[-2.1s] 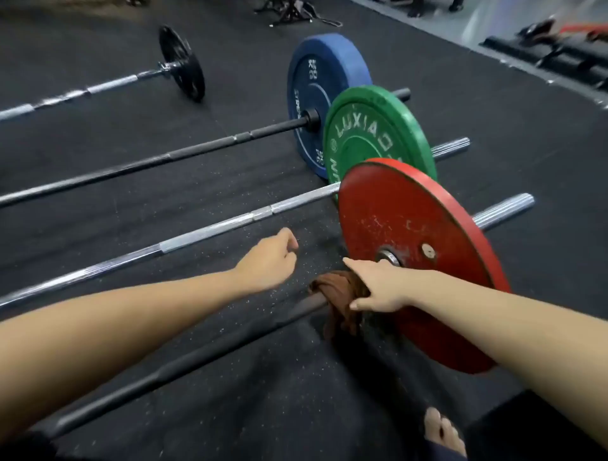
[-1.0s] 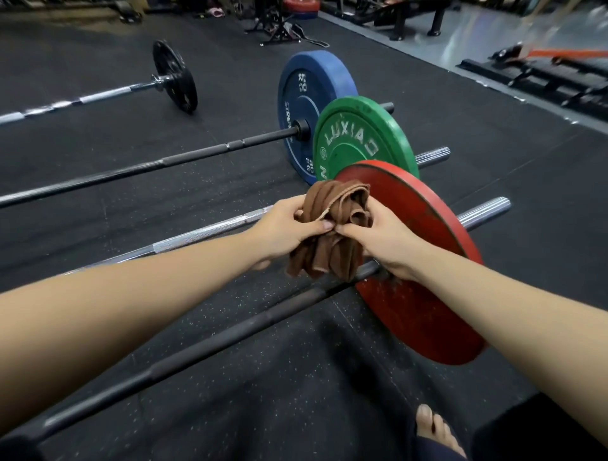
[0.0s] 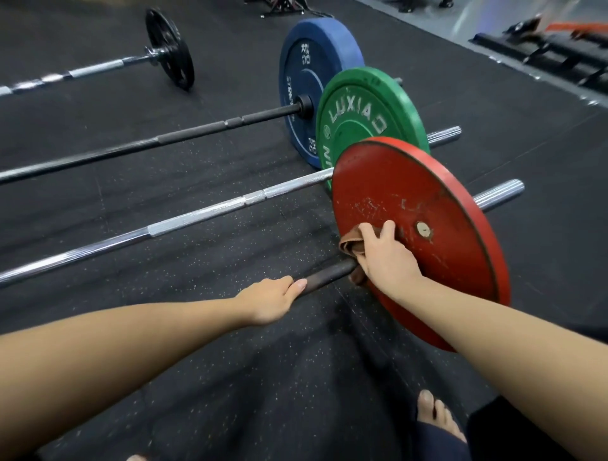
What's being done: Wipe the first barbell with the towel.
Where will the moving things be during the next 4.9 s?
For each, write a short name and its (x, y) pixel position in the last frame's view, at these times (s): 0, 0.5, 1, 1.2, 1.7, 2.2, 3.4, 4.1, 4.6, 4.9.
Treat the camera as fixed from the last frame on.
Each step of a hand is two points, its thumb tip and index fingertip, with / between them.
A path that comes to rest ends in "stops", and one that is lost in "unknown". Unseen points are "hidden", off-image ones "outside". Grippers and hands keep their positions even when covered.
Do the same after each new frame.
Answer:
brown towel: (355, 251) (357, 254) (357, 253) (334, 268) (327, 273) (309, 293) (301, 301) (344, 273) (326, 287) (284, 310)
left hand: (304, 278)/(285, 300) (302, 278)/(286, 301) (300, 281)/(285, 303) (285, 281)/(270, 299) (286, 276)/(273, 303) (278, 278)/(262, 301) (257, 280)/(237, 312) (253, 281)/(237, 307) (225, 292)/(209, 323) (224, 296)/(209, 326)
right hand: (362, 249)/(366, 231) (366, 252)/(367, 236) (365, 257)/(370, 241) (338, 271)/(345, 251) (328, 283)/(337, 257) (307, 309)/(315, 284) (314, 313)/(312, 283) (341, 273)/(347, 250) (318, 286)/(322, 261) (279, 312)/(282, 289)

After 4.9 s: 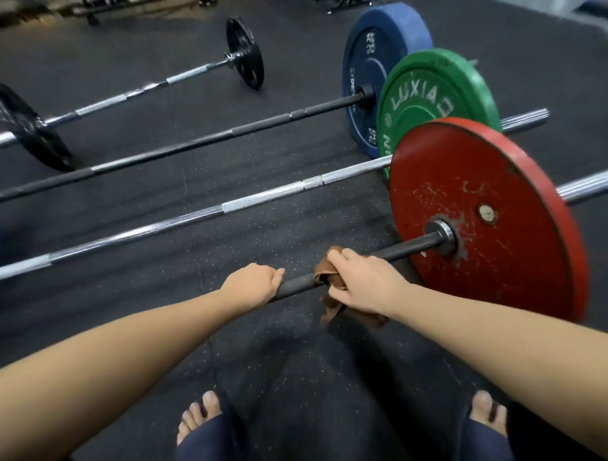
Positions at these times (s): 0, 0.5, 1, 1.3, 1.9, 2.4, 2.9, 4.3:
brown towel: (334, 283) (334, 292) (344, 282) (339, 289) (363, 280) (331, 293) (315, 295) (335, 281)
left hand: (281, 267)/(268, 291) (281, 268)/(268, 287) (282, 268)/(269, 288) (282, 267)/(270, 288) (287, 268)/(270, 284) (284, 268)/(269, 283) (288, 272)/(269, 286) (228, 269)/(214, 306)
right hand: (330, 285)/(334, 264) (326, 287)/(331, 269) (333, 272)/(343, 254) (332, 285)/(331, 259) (354, 275)/(355, 250) (324, 286)/(323, 262) (306, 283)/(301, 264) (324, 258)/(339, 253)

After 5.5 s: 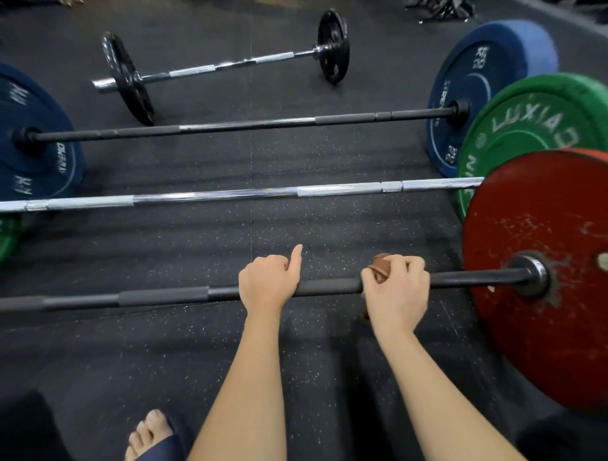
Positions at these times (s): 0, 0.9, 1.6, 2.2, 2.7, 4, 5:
brown towel: (379, 274) (341, 291) (314, 278) (259, 298) (244, 303) (216, 315) (222, 297)
left hand: (295, 247)/(276, 282) (238, 256)/(240, 289) (223, 253)/(213, 286) (207, 258)/(215, 293) (168, 270)/(176, 297) (127, 279)/(149, 290) (122, 274)/(148, 277)
right hand: (370, 273)/(384, 268) (332, 271)/(345, 265) (309, 271)/(321, 268) (254, 291)/(262, 280) (235, 286)/(243, 276) (197, 311)/(196, 306) (200, 289)/(193, 283)

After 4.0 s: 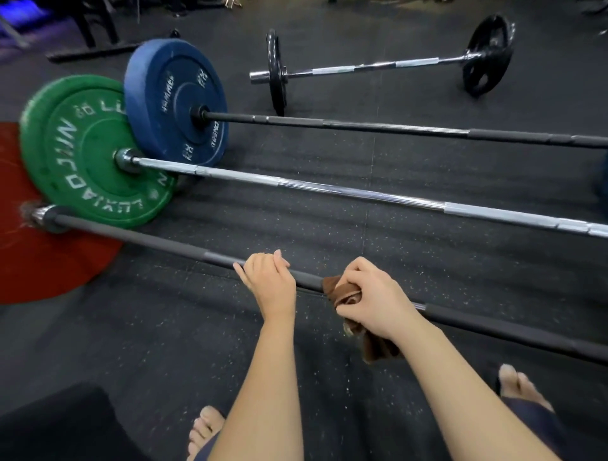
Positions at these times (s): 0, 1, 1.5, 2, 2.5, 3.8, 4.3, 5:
brown towel: (357, 316) (367, 300) (347, 290) (328, 290) (292, 286) (256, 267) (301, 265) (285, 283)
left hand: (273, 254)/(286, 270) (272, 249)/(289, 258) (266, 243)/(269, 239) (246, 252)/(254, 261) (246, 261)/(246, 240) (264, 244)/(254, 245) (295, 234)/(289, 252) (309, 248)/(296, 259)
right hand: (338, 305)/(340, 300) (347, 285)/(341, 277) (318, 280)/(310, 271) (301, 282)/(295, 275) (267, 263)/(271, 255) (327, 275)/(318, 281) (330, 265)/(331, 279) (336, 268)/(335, 285)

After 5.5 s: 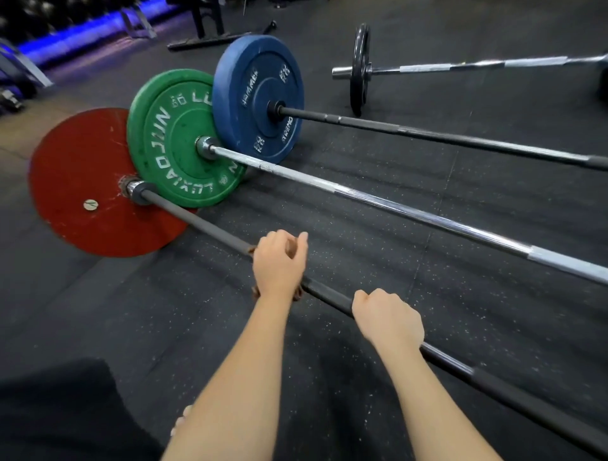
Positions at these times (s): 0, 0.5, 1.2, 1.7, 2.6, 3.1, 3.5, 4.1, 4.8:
brown towel: (288, 260) (268, 248) (252, 240) (248, 250) (252, 252) (228, 229) (242, 244) (231, 232) (210, 219)
left hand: (305, 234)/(296, 252) (271, 218)/(267, 236) (257, 214)/(250, 230) (265, 218)/(257, 233) (259, 215)/(253, 233) (231, 202)/(226, 218) (247, 211)/(240, 226) (238, 207)/(234, 222) (218, 196)/(211, 208)
right hand: (377, 297)/(373, 318) (382, 310)/(373, 315) (318, 283)/(313, 270) (319, 281)/(312, 270) (301, 256)/(309, 273) (259, 257)/(291, 272) (266, 249)/(289, 272) (270, 248)/(290, 274) (236, 251)/(254, 249)

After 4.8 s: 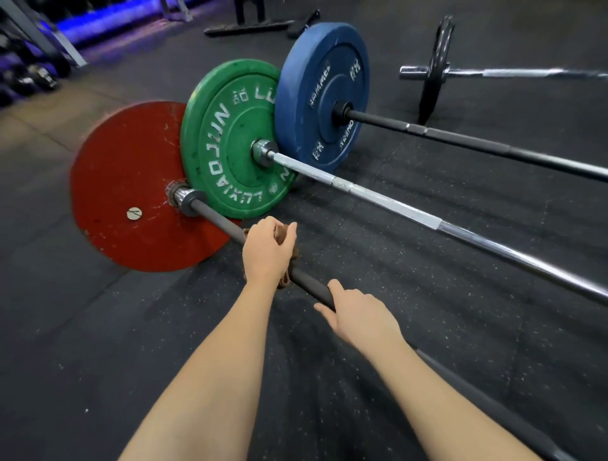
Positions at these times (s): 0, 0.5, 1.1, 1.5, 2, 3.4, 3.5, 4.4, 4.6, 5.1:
brown towel: (281, 251) (285, 252) (286, 251) (286, 255) (268, 247) (254, 239) (259, 244) (236, 233) (224, 217) (203, 213)
left hand: (293, 224)/(283, 238) (299, 232)/(284, 241) (303, 239)/(292, 241) (303, 247)/(296, 236) (279, 258)/(277, 234) (261, 225)/(247, 215) (266, 233)/(255, 222) (243, 221)/(230, 209) (229, 206)/(216, 200) (185, 199)/(173, 203)

